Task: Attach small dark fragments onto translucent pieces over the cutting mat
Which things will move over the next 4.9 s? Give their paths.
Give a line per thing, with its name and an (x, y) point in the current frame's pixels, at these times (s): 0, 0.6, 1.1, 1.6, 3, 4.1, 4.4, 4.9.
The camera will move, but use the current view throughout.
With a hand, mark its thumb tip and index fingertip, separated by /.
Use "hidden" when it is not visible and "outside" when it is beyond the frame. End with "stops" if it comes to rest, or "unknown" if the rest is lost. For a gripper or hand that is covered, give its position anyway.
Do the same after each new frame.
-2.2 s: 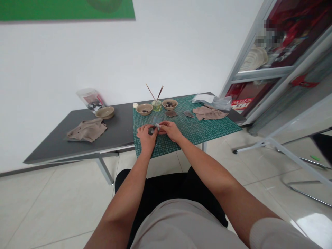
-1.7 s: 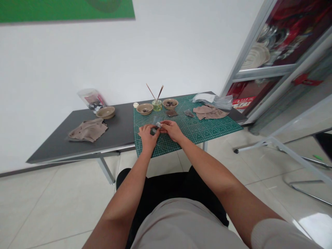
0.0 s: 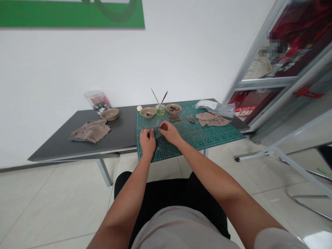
small clear plastic bag: (158, 132) (147, 126) (145, 121) hidden (146, 126) stops
dark-handled paintbrush: (164, 98) (164, 98) (164, 98) (164, 98) (164, 98) (165, 95) (173, 108) (173, 124)
handful of small dark fragments: hidden (144, 133) (143, 132) (149, 133) (147, 135) (150, 135) stops
left hand: (152, 130)/(152, 135) (148, 131)/(144, 129) (146, 131)/(143, 128) (154, 133)/(149, 127) (151, 132)/(152, 130) (155, 133)/(152, 129) (155, 132)/(151, 129) (158, 133)/(156, 130)
right hand: (160, 129)/(160, 127) (149, 125)/(147, 123) (146, 125)/(144, 120) (152, 129)/(153, 127) (160, 103)/(166, 100) (168, 84)/(168, 89) (185, 97)/(183, 102) (182, 116)/(182, 120)

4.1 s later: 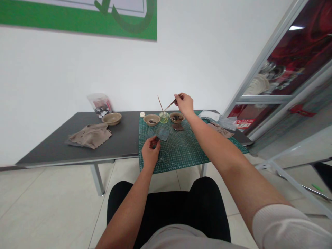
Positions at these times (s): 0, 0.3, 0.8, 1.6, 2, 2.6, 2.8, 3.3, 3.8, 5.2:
dark-handled paintbrush: (171, 104) (179, 117) (178, 134) (182, 108) (176, 109) (174, 108) (172, 110) (171, 105) (169, 105) (167, 106)
right hand: (175, 94)/(175, 98) (192, 108)/(189, 113) (188, 127)/(187, 130) (190, 101)/(188, 104) (178, 104)/(177, 107) (178, 102)/(177, 106) (175, 104)/(174, 108) (172, 96)/(172, 96) (172, 96)/(172, 97) (164, 109)/(164, 110)

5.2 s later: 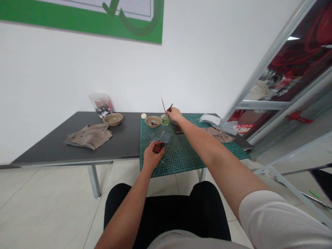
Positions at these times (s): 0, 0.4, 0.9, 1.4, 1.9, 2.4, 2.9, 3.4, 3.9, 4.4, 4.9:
handful of small dark fragments: (158, 148) (158, 147) (156, 147) (156, 146) (156, 147) (157, 148) (156, 148) (155, 148) (156, 148) (156, 149) (149, 144)
left hand: (164, 148)/(162, 144) (164, 148)/(162, 144) (161, 146)/(159, 143) (162, 146)/(158, 140) (162, 147)/(160, 141) (162, 147)/(160, 142) (160, 147)/(160, 142) (160, 147)/(159, 142) (160, 147)/(160, 142) (161, 148)/(161, 143) (150, 140)/(149, 136)
right hand: (166, 112)/(166, 113) (166, 112)/(167, 113) (158, 142)/(161, 138) (172, 125)/(172, 122) (178, 121)/(181, 120) (175, 118)/(178, 119) (149, 123)/(148, 124) (147, 124)/(146, 125) (147, 122)/(149, 125) (147, 118)/(151, 120) (147, 112)/(149, 119)

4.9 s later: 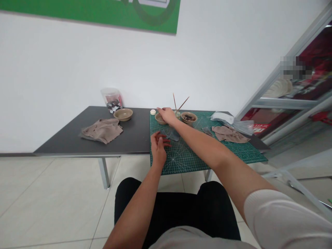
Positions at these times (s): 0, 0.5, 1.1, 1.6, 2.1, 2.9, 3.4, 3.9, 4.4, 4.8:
left hand: (161, 137)/(160, 132) (146, 130)/(153, 132) (153, 130)/(155, 133) (155, 131)/(153, 134) (156, 130)/(152, 134) (157, 134)/(155, 132) (155, 131)/(153, 133) (154, 128)/(158, 133) (153, 131)/(157, 133) (157, 131)/(156, 134)
right hand: (157, 107)/(159, 116) (142, 134)/(147, 135) (161, 113)/(161, 115) (165, 116)/(164, 115) (157, 137)/(152, 134) (161, 120)/(162, 120) (157, 138)/(154, 135) (158, 137)/(155, 139) (160, 123)/(160, 123) (164, 121)/(165, 120)

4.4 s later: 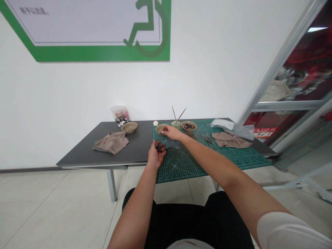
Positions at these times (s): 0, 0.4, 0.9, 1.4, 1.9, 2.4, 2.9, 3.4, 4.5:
left hand: (155, 140)/(159, 142) (158, 141)/(158, 143) (161, 140)/(156, 142) (166, 142)/(159, 143) (160, 140)/(155, 144) (154, 140)/(155, 144) (153, 139)/(156, 143) (154, 139)/(158, 141) (157, 141)/(156, 142)
right hand: (161, 133)/(162, 133) (165, 131)/(167, 130) (156, 141)/(163, 144) (160, 146)/(162, 146) (162, 130)/(164, 130) (163, 130)/(165, 127) (157, 146)/(156, 145) (162, 148)/(158, 146) (163, 133)/(164, 131)

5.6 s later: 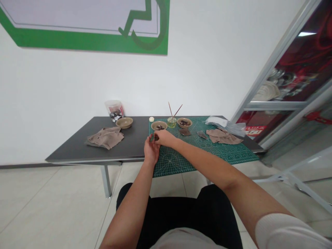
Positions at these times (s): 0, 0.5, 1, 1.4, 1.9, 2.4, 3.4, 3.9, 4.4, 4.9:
handful of small dark fragments: (155, 138) (158, 127) stops
small clear bag of dark pieces: (202, 136) (202, 136) (202, 136) (202, 136) (202, 136) (202, 136) (201, 133) (182, 139) (180, 143) (179, 144)
left hand: (150, 136)/(153, 135) (153, 138)/(154, 138) (161, 141)/(160, 138) (172, 147)/(173, 147) (172, 147)/(174, 145) (172, 148)/(173, 144) (173, 147)/(171, 144) (173, 143)/(170, 141) (177, 145)/(174, 144) (177, 146)/(176, 144)
right hand: (155, 141)/(155, 138) (159, 127)/(159, 126) (158, 127)/(160, 126) (171, 144)/(174, 144) (197, 143)/(200, 138) (185, 136)/(187, 134) (201, 132)/(201, 133) (183, 136)/(184, 139) (180, 143)/(180, 141) (179, 143)/(179, 141)

